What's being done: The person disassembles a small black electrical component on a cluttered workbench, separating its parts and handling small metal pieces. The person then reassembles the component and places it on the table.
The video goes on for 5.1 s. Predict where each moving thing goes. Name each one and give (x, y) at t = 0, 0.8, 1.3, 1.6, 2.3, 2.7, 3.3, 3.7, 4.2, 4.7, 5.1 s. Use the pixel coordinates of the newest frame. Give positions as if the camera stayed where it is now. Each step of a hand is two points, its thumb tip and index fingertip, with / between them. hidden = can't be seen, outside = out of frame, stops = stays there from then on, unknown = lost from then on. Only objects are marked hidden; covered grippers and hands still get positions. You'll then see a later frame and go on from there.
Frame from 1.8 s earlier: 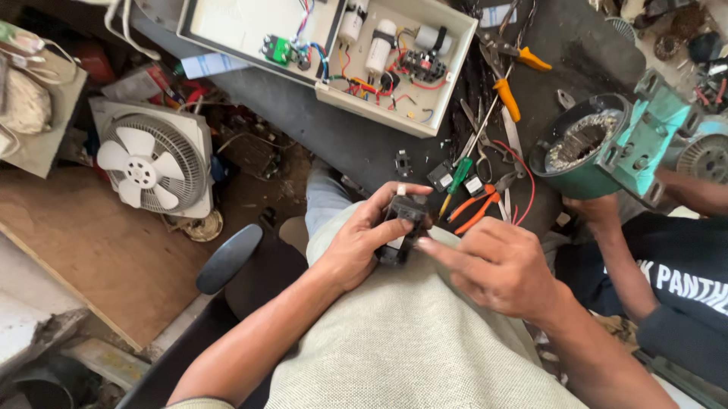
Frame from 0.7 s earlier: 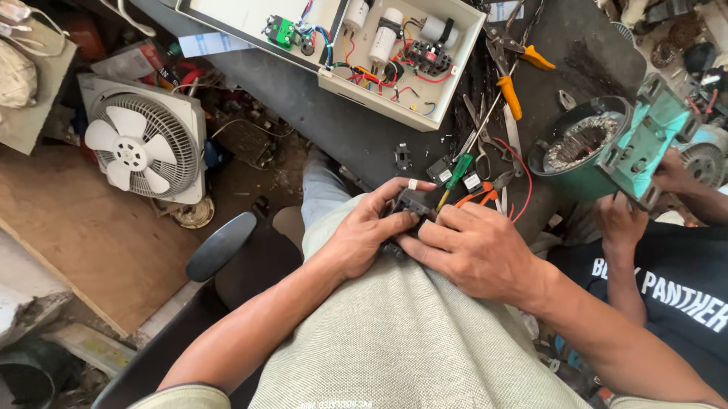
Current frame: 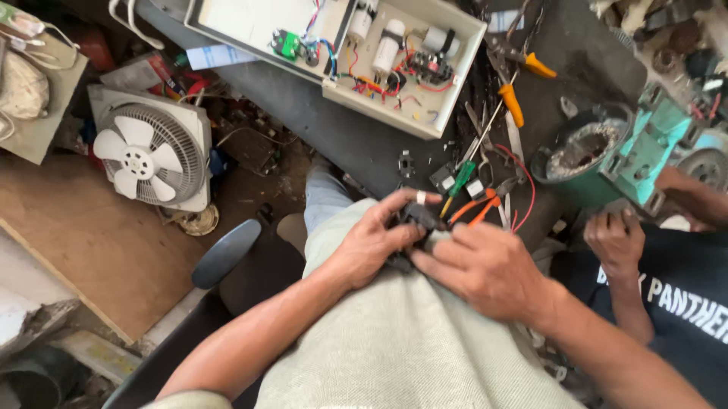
left hand: (419, 232)/(435, 200) (419, 231)/(434, 199) (418, 233)/(435, 201) (416, 232)/(433, 202) (418, 230)/(432, 200) (415, 232)/(431, 202) (417, 232)/(432, 200) (414, 228)/(430, 199) (404, 244)/(432, 189) (408, 242)/(433, 187) (409, 241)/(431, 183)
right hand: (433, 269)/(412, 252) (434, 269)/(411, 252) (435, 269)/(413, 252) (434, 269)/(416, 252) (432, 267)/(412, 254) (427, 271)/(411, 256) (431, 268)/(409, 251) (426, 263)/(407, 251) (446, 255)/(417, 233) (441, 249)/(417, 221) (443, 245)/(427, 225)

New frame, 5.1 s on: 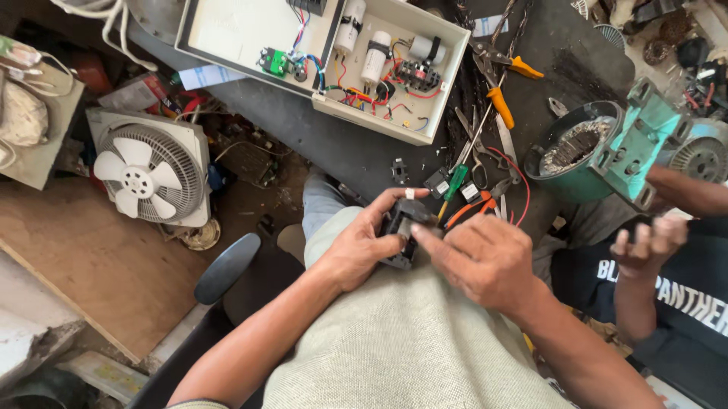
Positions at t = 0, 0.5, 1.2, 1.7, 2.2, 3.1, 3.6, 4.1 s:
left hand: (404, 246)/(425, 189) (405, 239)/(415, 191) (403, 237)/(410, 185) (400, 236)/(405, 184) (402, 237)/(407, 187) (403, 229)/(418, 196) (408, 230)/(421, 200) (406, 230)/(423, 201)
right hand: (437, 250)/(419, 230) (425, 252)/(404, 223) (421, 247)/(404, 217) (423, 246)/(406, 220) (415, 253)/(399, 224) (424, 260)/(405, 247) (431, 263)/(408, 248) (426, 253)/(408, 237)

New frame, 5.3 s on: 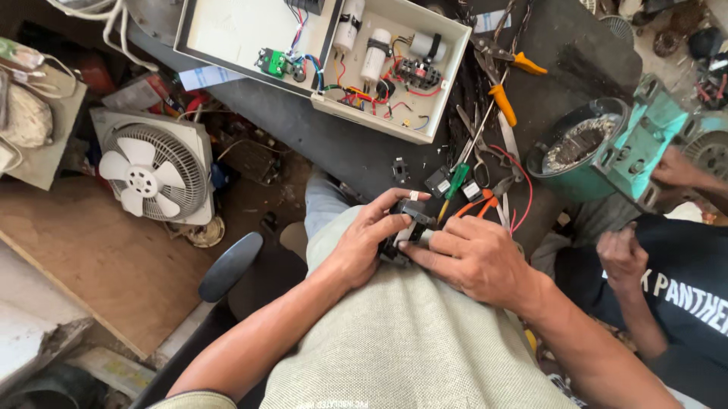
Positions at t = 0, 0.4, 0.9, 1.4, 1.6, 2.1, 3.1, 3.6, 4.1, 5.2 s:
black contactor base with metal core: (406, 232) (407, 228) (409, 227) (410, 230) (410, 229) (405, 206) (429, 163) (447, 144) (444, 150) (437, 168)
small folded sandpaper piece: (425, 236) hidden hidden hidden hidden (484, 193) hidden hidden hidden hidden
left hand: (408, 223)/(427, 200) (404, 233)/(427, 191) (406, 245)/(427, 194) (406, 244)/(423, 193) (407, 241)/(422, 190) (413, 219)/(422, 170) (429, 155)/(434, 131) (445, 148)/(470, 119) (439, 153)/(480, 113) (425, 171)/(460, 141)
right hand: (432, 265)/(407, 249) (430, 253)/(410, 228) (432, 247)/(414, 224) (429, 245)/(417, 220) (432, 243)/(420, 221) (483, 203)/(482, 193) (449, 181)/(441, 153) (444, 163)/(448, 146) (430, 169)/(449, 138) (427, 189)/(442, 155)

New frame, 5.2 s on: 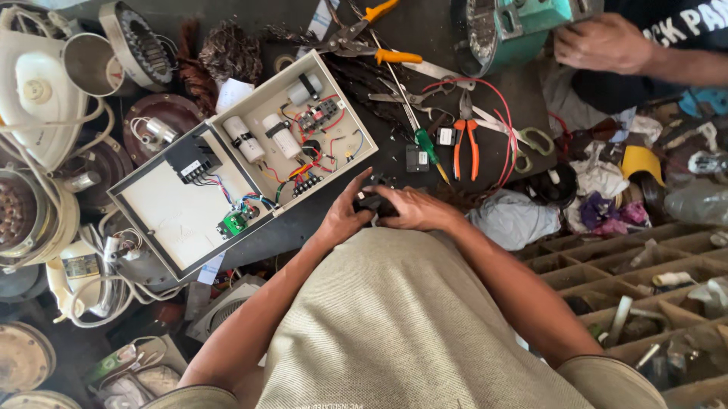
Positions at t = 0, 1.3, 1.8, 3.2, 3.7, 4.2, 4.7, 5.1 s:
black contactor base with metal core: (374, 203) (357, 198) (359, 196) (341, 218) stops
small black coil with white label: (446, 136) (446, 136) (446, 136) hidden (404, 177) (402, 168) (405, 167) (385, 190)
left hand: (369, 214)/(369, 168) (361, 198)/(350, 172) (361, 202)/(346, 175) (347, 251)/(337, 243) (332, 252)/(323, 245) (342, 231)/(332, 220) (357, 223)/(341, 206) (382, 204)/(357, 187)
right hand: (382, 226)/(368, 189) (398, 212)/(399, 197) (437, 182)/(436, 167) (386, 205)/(360, 184) (396, 202)/(370, 172) (399, 186)/(369, 163) (395, 188)/(369, 171) (391, 197)/(358, 191)

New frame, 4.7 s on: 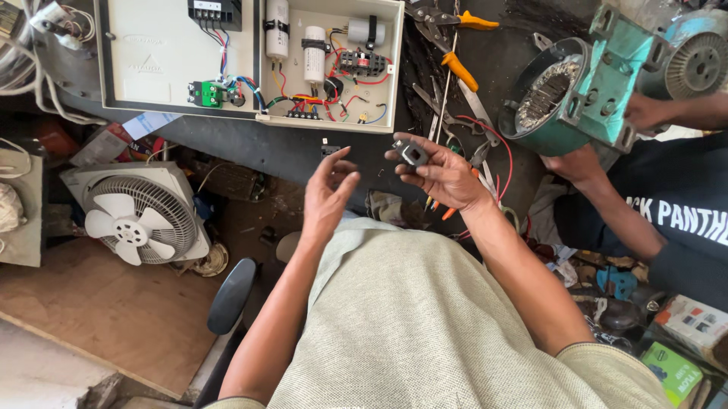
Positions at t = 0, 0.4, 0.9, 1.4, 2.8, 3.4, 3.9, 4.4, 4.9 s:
black contactor housing with screw terminals: (415, 164) (415, 164) (415, 164) (406, 172) (430, 156) (400, 167) (361, 178) (331, 188) (361, 187)
small black coil with white label: (414, 155) (381, 162) hidden hidden hidden hidden (452, 171) stops
crumpled brown sandpaper sheet: (388, 207) (388, 207) (388, 207) (388, 207) (388, 207) (388, 207) (388, 207) (395, 208) (420, 223)
left hand: (356, 178)/(348, 151) (388, 176)/(373, 143) (380, 187)/(374, 146) (372, 182)/(369, 140) (373, 180)/(373, 142) (414, 184)/(400, 139) (388, 188)/(381, 154) (368, 197)/(361, 164) (398, 210)/(404, 165)
right hand: (420, 170)/(401, 137) (400, 175)/(378, 149) (439, 174)/(436, 149) (408, 185)/(415, 146) (452, 149)/(438, 144) (437, 157)/(417, 155) (398, 191)/(386, 196) (399, 212)/(403, 191) (429, 230)/(431, 224)

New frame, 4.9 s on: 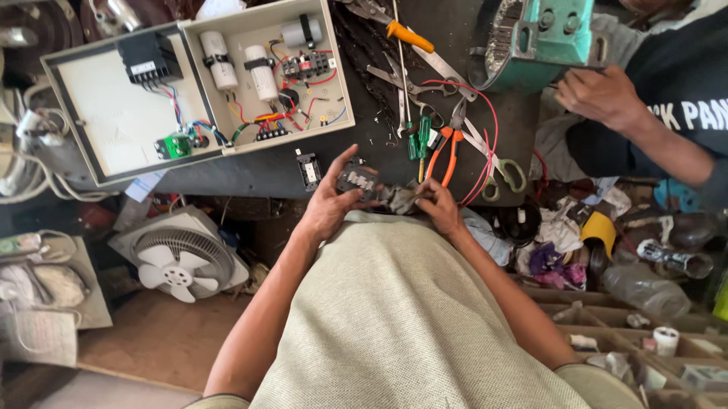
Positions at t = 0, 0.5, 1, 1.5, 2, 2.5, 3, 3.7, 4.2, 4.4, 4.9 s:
black contactor housing with screw terminals: (357, 180) (396, 200) (412, 220) (419, 228) (411, 218) (406, 212) (402, 214) (413, 214) (413, 210) stops
crumpled brown sandpaper sheet: (404, 198) (438, 204) (450, 237) (472, 259) (514, 251) stops
left hand: (361, 195)/(354, 147) (399, 208)/(407, 147) (413, 235)/(435, 178) (418, 225)/(447, 203) (426, 189)/(434, 185) (410, 194)/(421, 185) (403, 189)/(416, 183) (415, 188)/(424, 186) (421, 181)/(430, 186) (424, 181)/(429, 183) (407, 184)/(421, 173)
right hand: (417, 202)/(418, 195) (465, 196)/(454, 186) (456, 253)/(456, 237) (479, 253)/(483, 243) (430, 214)/(436, 204) (434, 223)/(433, 214) (426, 218)/(429, 209) (441, 223)/(447, 217) (420, 224)/(423, 215) (414, 218)/(426, 210) (415, 223)/(428, 200)

